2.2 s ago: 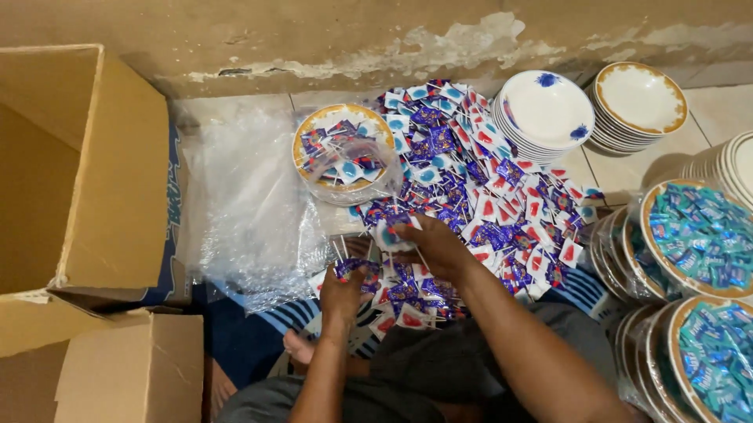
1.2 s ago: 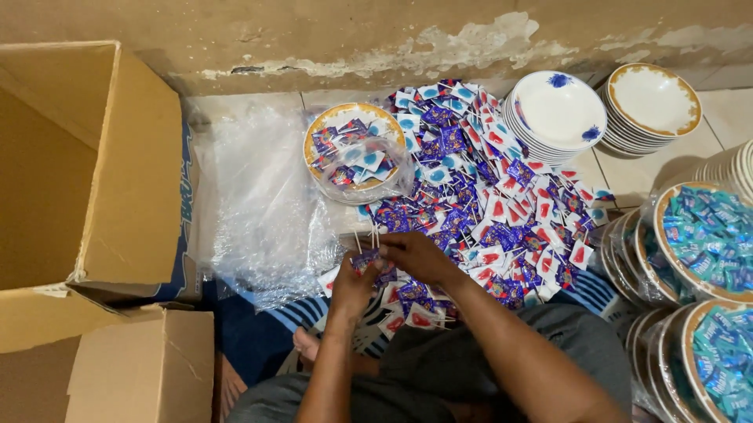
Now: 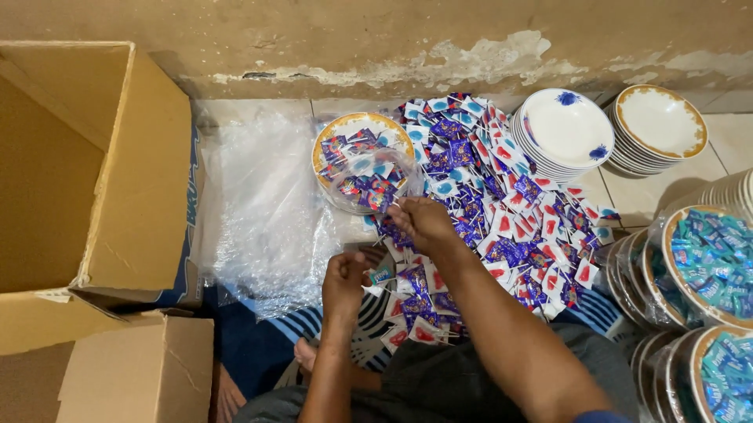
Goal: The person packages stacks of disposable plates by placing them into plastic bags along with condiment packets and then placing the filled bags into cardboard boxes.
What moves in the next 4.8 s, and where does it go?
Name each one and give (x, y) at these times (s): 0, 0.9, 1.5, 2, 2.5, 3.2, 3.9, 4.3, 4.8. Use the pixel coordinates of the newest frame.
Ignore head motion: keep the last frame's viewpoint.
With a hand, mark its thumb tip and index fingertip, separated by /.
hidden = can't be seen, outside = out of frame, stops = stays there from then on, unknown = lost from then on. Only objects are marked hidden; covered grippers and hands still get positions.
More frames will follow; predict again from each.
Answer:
left hand: (361, 256)/(359, 256) (341, 184)/(343, 188) (341, 190)/(342, 186) (347, 234)/(326, 223) (380, 282)/(368, 277) (388, 296)/(375, 282) (383, 292)/(385, 288) (378, 286)/(379, 279) (388, 307)/(382, 297)
right hand: (404, 200)/(399, 202) (348, 193)/(353, 195) (354, 205)/(363, 196) (372, 264)/(366, 241) (442, 201)/(435, 181) (449, 277)/(433, 244) (434, 254)/(427, 251) (447, 262)/(447, 259) (466, 273)/(466, 263)

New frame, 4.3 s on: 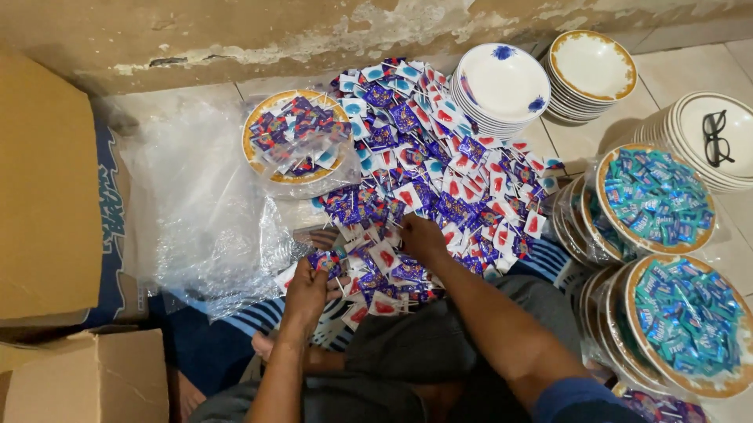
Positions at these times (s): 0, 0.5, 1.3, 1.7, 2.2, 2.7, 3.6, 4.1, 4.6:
bunch of purple-wrapped lollipops: (325, 262) (334, 276) (322, 271) (325, 272) (322, 274) (321, 276) (330, 270) (335, 265) (335, 266)
left hand: (326, 266)/(328, 259) (339, 286)/(333, 277) (326, 283)/(317, 280) (327, 281)/(319, 276) (333, 280)/(317, 276) (333, 279)/(314, 275) (341, 275)/(330, 266) (346, 273)/(337, 265) (346, 274)/(337, 264)
right hand: (399, 232)/(400, 229) (413, 241)/(414, 231) (376, 253)/(374, 252) (390, 249)/(391, 251) (352, 303)/(356, 297) (414, 231)/(411, 238) (419, 183)/(440, 162) (427, 184)/(431, 170) (413, 168)/(412, 163)

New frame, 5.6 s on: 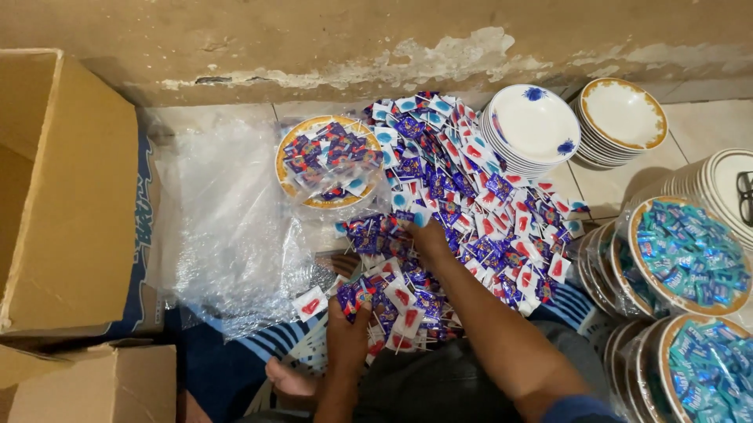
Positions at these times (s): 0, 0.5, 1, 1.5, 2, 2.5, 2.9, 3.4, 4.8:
bunch of purple-wrapped lollipops: (356, 295) (349, 297) (349, 292) (342, 296) (348, 199) (334, 186) hidden hidden hidden
blue-and-white wrapped lollipops: (411, 217) (359, 213) (348, 187) hidden hidden hidden hidden hidden hidden
left hand: (366, 302)/(353, 289) (363, 303)/(349, 289) (362, 298)/(353, 289) (356, 293)/(344, 293) (353, 292)/(343, 285) (360, 292)/(360, 287) (370, 289)/(368, 289) (370, 296)/(371, 292) (283, 230)/(282, 224)
right hand: (404, 224)/(407, 223) (354, 223)/(354, 227) (352, 211)/(361, 178) (363, 314)/(354, 316) (353, 221)/(345, 223) (336, 209)/(334, 192) (318, 190)/(318, 162) (395, 239)/(395, 238) (416, 195)/(405, 189)

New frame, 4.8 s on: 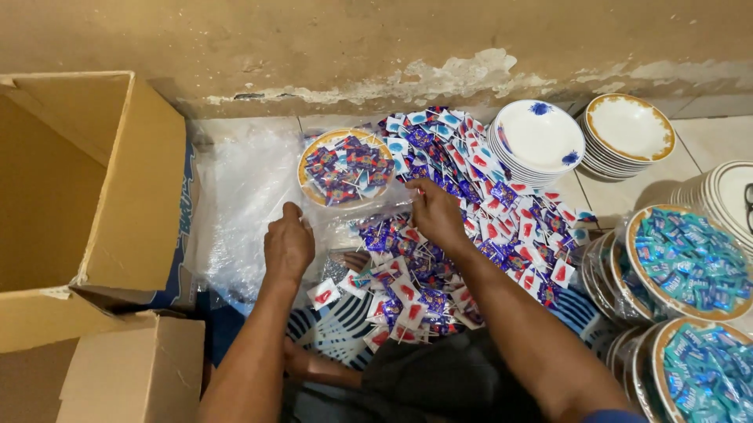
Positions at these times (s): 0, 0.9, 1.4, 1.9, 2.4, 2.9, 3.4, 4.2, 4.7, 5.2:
gold-rimmed plate of candy in a clear plastic bag: (346, 169) (358, 216) (339, 285) (382, 303) (379, 296) (370, 302) (381, 334) (399, 340) (401, 329) (366, 326)
left hand: (299, 223)/(299, 218) (260, 191)/(268, 185) (230, 258)/(239, 253) (454, 394)/(451, 388) (336, 285)/(328, 291) (318, 280)/(327, 285) (322, 291)/(352, 283) (322, 319)/(351, 292) (326, 327)/(358, 300) (298, 323)/(315, 303)
right hand: (416, 195)/(407, 189) (445, 141)/(428, 143) (407, 176)/(387, 176) (476, 265)/(465, 266) (488, 271)/(490, 269) (381, 255)/(383, 258) (407, 248)/(411, 264) (455, 314)/(438, 310) (456, 299)/(421, 302) (501, 280)/(434, 285)

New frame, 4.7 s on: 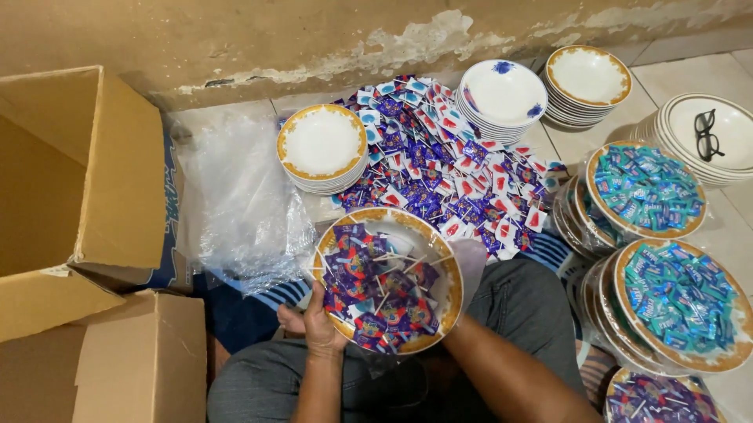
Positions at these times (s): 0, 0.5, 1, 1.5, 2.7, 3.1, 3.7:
gold-rimmed plate of candy in a clear plastic bag: (387, 281) (355, 281) (342, 273) (351, 266) (362, 255) (358, 255) (457, 213)
left hand: (316, 283)/(345, 259) (291, 285)/(305, 268) (281, 287)/(301, 262) (291, 285)/(302, 284) (319, 278)/(327, 264) (328, 297)/(339, 291) (323, 261)/(327, 262)
right hand: (433, 243)/(402, 250) (467, 215)/(408, 229) (447, 222)/(452, 217) (378, 281)/(369, 267) (394, 270)/(373, 263) (387, 271)/(366, 266) (498, 254)/(478, 235)

